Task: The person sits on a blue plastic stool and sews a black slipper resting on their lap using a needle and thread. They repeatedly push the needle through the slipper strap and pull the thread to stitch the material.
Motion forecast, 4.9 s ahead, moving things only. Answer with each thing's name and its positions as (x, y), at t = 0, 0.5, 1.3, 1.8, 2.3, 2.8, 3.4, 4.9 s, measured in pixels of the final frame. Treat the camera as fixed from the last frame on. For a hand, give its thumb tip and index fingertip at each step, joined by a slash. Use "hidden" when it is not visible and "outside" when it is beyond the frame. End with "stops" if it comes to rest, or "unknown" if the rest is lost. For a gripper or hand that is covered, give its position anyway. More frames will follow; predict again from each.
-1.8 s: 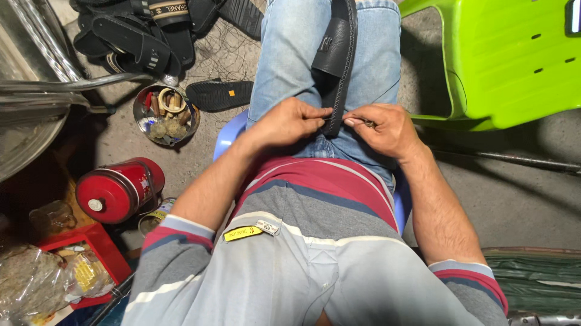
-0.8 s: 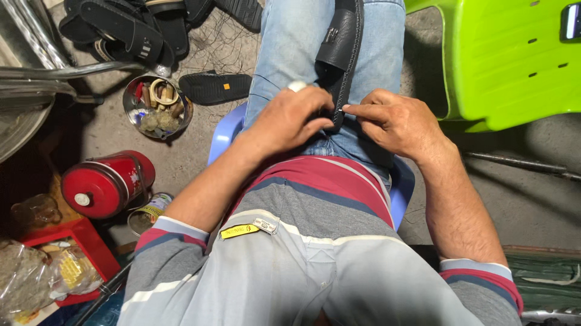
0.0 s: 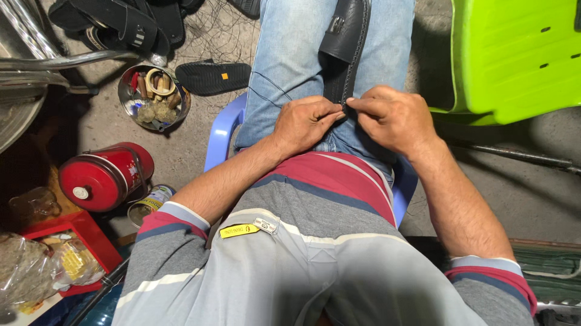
wooden-handled sewing awl: (347, 103) (350, 104) (382, 109) (374, 116) (542, 78) (367, 106) (377, 108) (349, 104)
black sewing thread: (271, 87) hidden hidden (341, 106) (338, 107) hidden hidden (284, 68)
left hand: (340, 115)/(344, 110) (335, 117)/(337, 116) (334, 106)/(356, 90) (323, 124)/(332, 82) (319, 102)/(322, 100) (322, 122)/(329, 126) (331, 111)/(339, 92) (343, 113)/(346, 110)
right hand: (359, 113)/(350, 106) (361, 117)/(353, 110) (371, 118)/(368, 104) (352, 119)/(348, 119) outside/(576, 60) (358, 110)/(358, 105) (359, 113)/(361, 112) (365, 116)/(354, 106)

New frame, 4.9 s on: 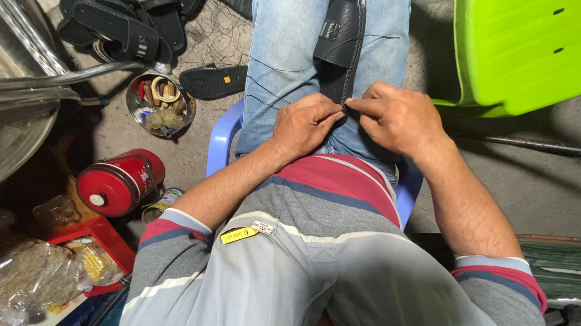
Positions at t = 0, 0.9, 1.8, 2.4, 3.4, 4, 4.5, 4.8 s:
wooden-handled sewing awl: (346, 104) (347, 103) (376, 110) hidden (372, 101) (375, 110) (346, 98) (345, 100)
black sewing thread: (277, 71) (280, 56) (297, 42) (306, 52) (353, 96) (310, 91) (277, 87) (259, 86)
left hand: (339, 114)/(343, 110) (333, 106)/(341, 100) (328, 118)/(346, 89) (287, 90)/(299, 75) (315, 101)/(329, 103) (340, 120)/(348, 106) (203, 61)/(209, 69) (333, 111)/(335, 99)
right hand: (363, 115)/(351, 106) (355, 116)/(346, 110) (351, 114)/(351, 110) (409, 57)/(407, 59) (356, 104)/(351, 98) (355, 111)/(355, 99) (366, 109)/(350, 99) (363, 110)/(351, 102)

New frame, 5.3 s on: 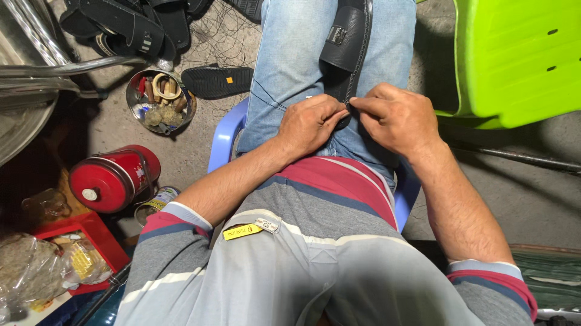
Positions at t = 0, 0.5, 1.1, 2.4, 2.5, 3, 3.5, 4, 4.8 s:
wooden-handled sewing awl: (350, 102) (347, 104) hidden (539, 90) (531, 97) (381, 108) (383, 116) (359, 104) (353, 102)
black sewing thread: (267, 94) (334, 103) hidden (371, 109) (373, 108) (361, 104) (360, 112) (280, 86) (270, 92)
left hand: (344, 113)/(345, 112) (322, 119)/(321, 118) (335, 112)/(356, 92) (313, 102)/(317, 98) (315, 105)/(318, 93) (318, 101)/(330, 112) (343, 119)/(349, 99) (188, 59)/(179, 65) (346, 111)/(349, 107)
right hand: (361, 109)/(353, 103) (357, 115)/(346, 108) (363, 130)/(348, 113) (568, 62)/(563, 58) (568, 60)/(563, 46) (361, 107)/(358, 102) (363, 120)/(362, 115) (371, 119)/(361, 106) (369, 114)/(356, 107)

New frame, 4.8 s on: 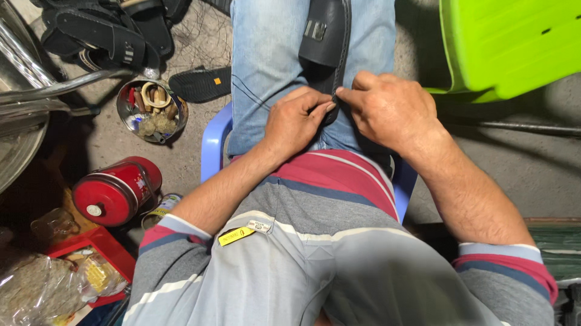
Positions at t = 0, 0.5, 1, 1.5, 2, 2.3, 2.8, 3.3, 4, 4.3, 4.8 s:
wooden-handled sewing awl: (337, 94) (334, 95) (333, 95) (380, 102) (358, 96) (365, 75) (356, 95) (362, 99) (339, 90) stops
black sewing thread: (251, 93) (249, 93) (321, 94) (352, 95) (329, 104) (323, 79) (336, 95) (336, 96) (275, 82) (248, 84) (264, 101)
left hand: (331, 104)/(333, 100) (325, 106)/(326, 103) (319, 96)/(322, 84) (320, 98)/(345, 70) (310, 117)/(312, 70) (305, 86)/(310, 73) (308, 116)/(317, 119) (314, 105)/(325, 88) (210, 52)/(212, 61) (325, 105)/(326, 90) (333, 101)/(337, 96)
right hand: (354, 105)/(341, 99) (344, 103)/(337, 98) (344, 103)/(336, 98) (372, 108)/(361, 83) (337, 103)/(330, 101) (354, 74)/(355, 66) (345, 97)/(342, 87) (345, 99)/(344, 94) (361, 101)/(341, 91) stops

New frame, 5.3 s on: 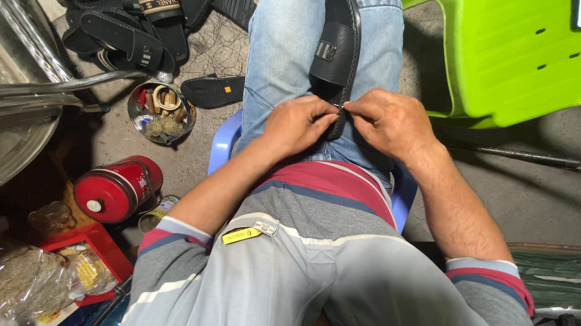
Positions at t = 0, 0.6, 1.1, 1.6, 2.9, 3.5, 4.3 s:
wooden-handled sewing awl: (342, 106) (346, 104) (382, 107) (379, 114) (374, 104) (373, 116) (350, 99)
black sewing thread: (334, 106) (340, 104) (357, 101) (348, 111) (353, 105) (350, 113) (259, 86)
left hand: (332, 116)/(335, 112) (329, 116)/(339, 99) (330, 109)/(351, 87) (322, 124)/(333, 92) (309, 140)/(323, 146) (336, 125)/(344, 95) (332, 111)/(336, 97)
right hand: (354, 114)/(347, 107) (352, 117)/(343, 109) (363, 114)/(361, 103) (359, 113)/(360, 117) (354, 104)/(352, 99) (355, 117)/(356, 113) (363, 114)/(352, 103)

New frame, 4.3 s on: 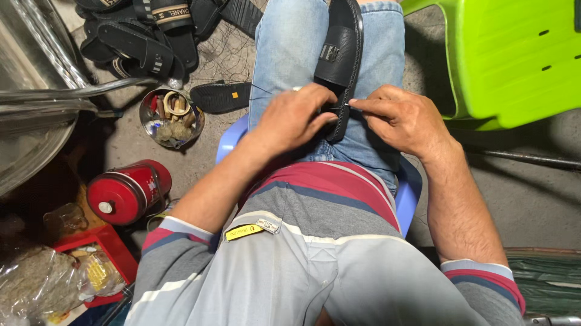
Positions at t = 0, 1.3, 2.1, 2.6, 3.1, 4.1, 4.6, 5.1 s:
wooden-handled sewing awl: (350, 103) (350, 106) (385, 108) (374, 94) (364, 103) (364, 90) (349, 100) (352, 99)
black sewing thread: (262, 91) (343, 106) (355, 112) (337, 102) (348, 104) (333, 90) (321, 102) (268, 101)
left hand: (333, 114)/(336, 100) (337, 111)/(343, 101) (331, 125)/(337, 91) (323, 105)/(326, 90) (315, 126)/(320, 128) (294, 97)/(302, 91) (294, 105)/(302, 95) (343, 110)/(348, 105)
right hand: (363, 117)/(352, 107) (358, 117)/(350, 107) (363, 112)/(365, 114) (367, 93)/(364, 95) (361, 101)/(361, 90) (370, 103)/(361, 91) (364, 112)/(352, 102) (366, 113)/(354, 104)

